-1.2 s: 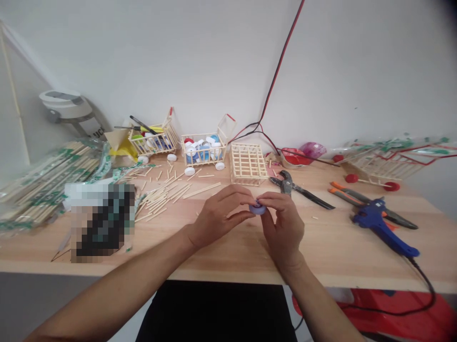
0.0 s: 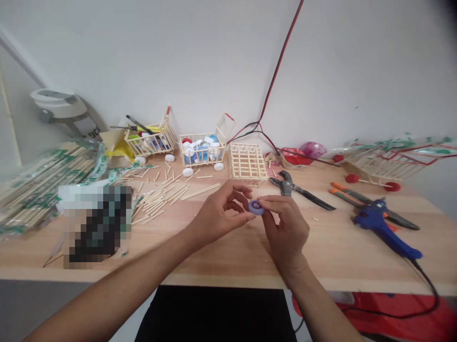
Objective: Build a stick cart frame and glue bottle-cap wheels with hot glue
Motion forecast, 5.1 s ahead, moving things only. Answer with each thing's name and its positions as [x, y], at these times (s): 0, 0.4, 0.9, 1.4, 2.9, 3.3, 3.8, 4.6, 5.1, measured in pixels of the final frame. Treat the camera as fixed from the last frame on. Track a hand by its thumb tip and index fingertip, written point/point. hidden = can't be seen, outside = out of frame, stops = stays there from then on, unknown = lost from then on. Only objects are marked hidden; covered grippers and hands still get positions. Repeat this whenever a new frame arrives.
blue bottle cap: [256, 206] [247, 206] [246, 206] [243, 204] [230, 192] stops
left hand: [256, 215]/[254, 198] [254, 210]/[247, 212] [250, 210]/[245, 211] [245, 206]/[243, 207] [237, 196]/[233, 196] [238, 195]/[232, 196] [235, 197]/[231, 195] [231, 198]/[231, 196] [213, 179]/[216, 176]
right hand: [264, 205]/[259, 206] [259, 205]/[251, 200] [253, 202]/[253, 215] [250, 201]/[250, 212] [238, 190]/[240, 202] [240, 189]/[241, 201] [238, 190]/[240, 201] stops

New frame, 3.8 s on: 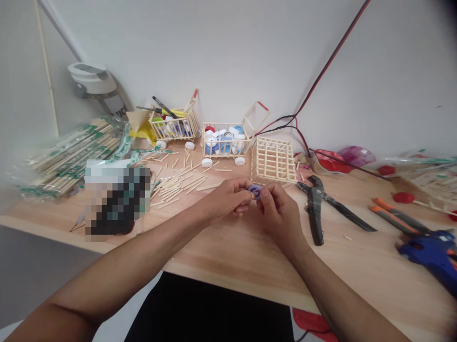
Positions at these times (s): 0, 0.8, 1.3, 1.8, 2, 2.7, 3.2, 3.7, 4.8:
blue bottle cap: [255, 192] [254, 193] [257, 192] [250, 206] [252, 212] stops
white bottle cap: hidden hidden [233, 197] [240, 193] [249, 185] [252, 192] [249, 196] [237, 210] [242, 210]
left hand: [258, 198]/[254, 195] [253, 198]/[253, 196] [235, 174]/[239, 171] [241, 197]/[240, 197] [254, 187]/[253, 194] [262, 190]/[253, 195] [258, 190]/[249, 197] [205, 140]/[208, 135] [208, 128]/[212, 132]
right hand: [262, 190]/[262, 203] [260, 192]/[260, 205] [262, 189]/[263, 206] [253, 198]/[263, 212] [260, 191]/[262, 203] [255, 192]/[258, 198] [253, 194]/[253, 202] [240, 207]/[247, 215] [247, 204]/[248, 214]

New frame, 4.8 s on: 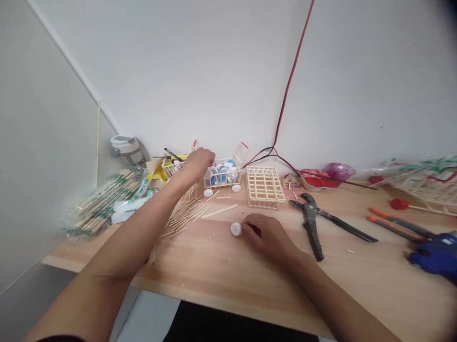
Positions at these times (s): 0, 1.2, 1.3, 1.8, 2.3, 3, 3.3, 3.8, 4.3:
white bottle cap: hidden [242, 208] [242, 209] [243, 213] [243, 212] [241, 217] [239, 220] [236, 228] [244, 217]
blue bottle cap: hidden hidden hidden hidden hidden hidden hidden [233, 180] [229, 205]
left hand: [207, 166]/[211, 168] [248, 208]/[244, 204] [248, 209]/[245, 204] [246, 209]/[246, 207] [247, 211]/[246, 208] [214, 166]/[222, 165] [216, 173]/[222, 174] [234, 180]/[229, 186] [232, 204]/[232, 209]
right hand: [246, 226]/[248, 235] [246, 216]/[244, 222] [245, 216]/[245, 222] [246, 214]/[249, 223] [245, 215]/[247, 220] [244, 218]/[245, 225] [243, 220]/[243, 226] [239, 232]/[244, 239] [246, 216]/[249, 225]

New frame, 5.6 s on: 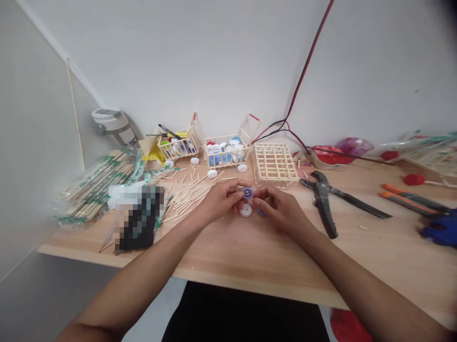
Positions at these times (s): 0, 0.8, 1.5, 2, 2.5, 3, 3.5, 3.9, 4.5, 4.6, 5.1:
blue bottle cap: [248, 192] [256, 198] [251, 201] [251, 203] [252, 204] [253, 203] stops
left hand: [248, 194]/[253, 187] [253, 201]/[262, 192] [256, 206]/[250, 203] [261, 208]/[252, 207] [254, 210]/[252, 209] [258, 209]/[253, 208] stops
right hand: [253, 200]/[252, 198] [254, 200]/[256, 203] [254, 201]/[255, 207] [255, 202]/[256, 209] [255, 203]/[256, 211] [255, 201]/[257, 210] stops

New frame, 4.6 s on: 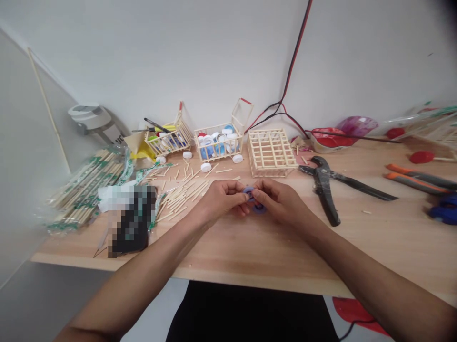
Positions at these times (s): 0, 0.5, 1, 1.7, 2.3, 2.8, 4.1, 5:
white bottle cap: hidden hidden hidden hidden [236, 194] [235, 187] [237, 188] [234, 180]
left hand: [252, 198]/[249, 197] [253, 198]/[250, 197] [253, 198]/[250, 197] [252, 192]/[249, 194] [237, 197]/[244, 195] [241, 190]/[246, 180] [242, 181]/[242, 183] [242, 178]/[238, 176]
right hand: [253, 191]/[255, 200] [252, 191]/[256, 200] [252, 191]/[256, 200] [252, 188]/[255, 197] [256, 184]/[261, 195] [258, 187]/[260, 196] [269, 183]/[268, 198] [354, 205]/[335, 208]

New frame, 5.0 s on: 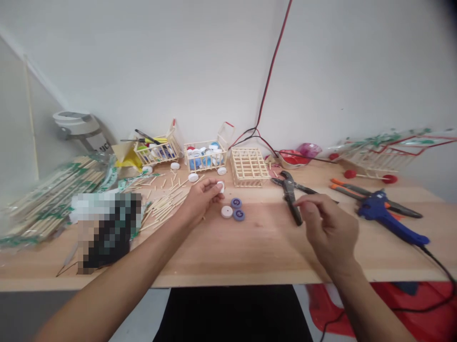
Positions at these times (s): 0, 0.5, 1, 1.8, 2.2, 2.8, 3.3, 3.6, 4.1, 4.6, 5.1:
white bottle cap: [220, 187] [222, 186] [221, 187] [235, 195] [236, 201] [237, 205] stops
blue hot glue gun: [383, 214] [385, 214] [404, 212] [331, 211] [306, 218] [300, 218] [299, 219] [299, 219] [301, 220] [302, 219] [306, 218]
left hand: [227, 185]/[223, 184] [226, 185]/[224, 184] [227, 186]/[224, 184] [236, 198]/[239, 191] [236, 206]/[245, 193] [239, 213]/[243, 198] [237, 214]/[243, 197] [237, 215]/[244, 199] [241, 217]/[241, 199] stops
right hand: [306, 202]/[296, 206] [383, 226]/[392, 219] [395, 219]/[400, 222] [320, 225]/[307, 219] [295, 233]/[290, 237] [290, 235]/[289, 239] [289, 236]/[290, 242] [289, 236]/[290, 244] [291, 239]/[294, 248] [291, 238]/[296, 249] [296, 240]/[301, 251]

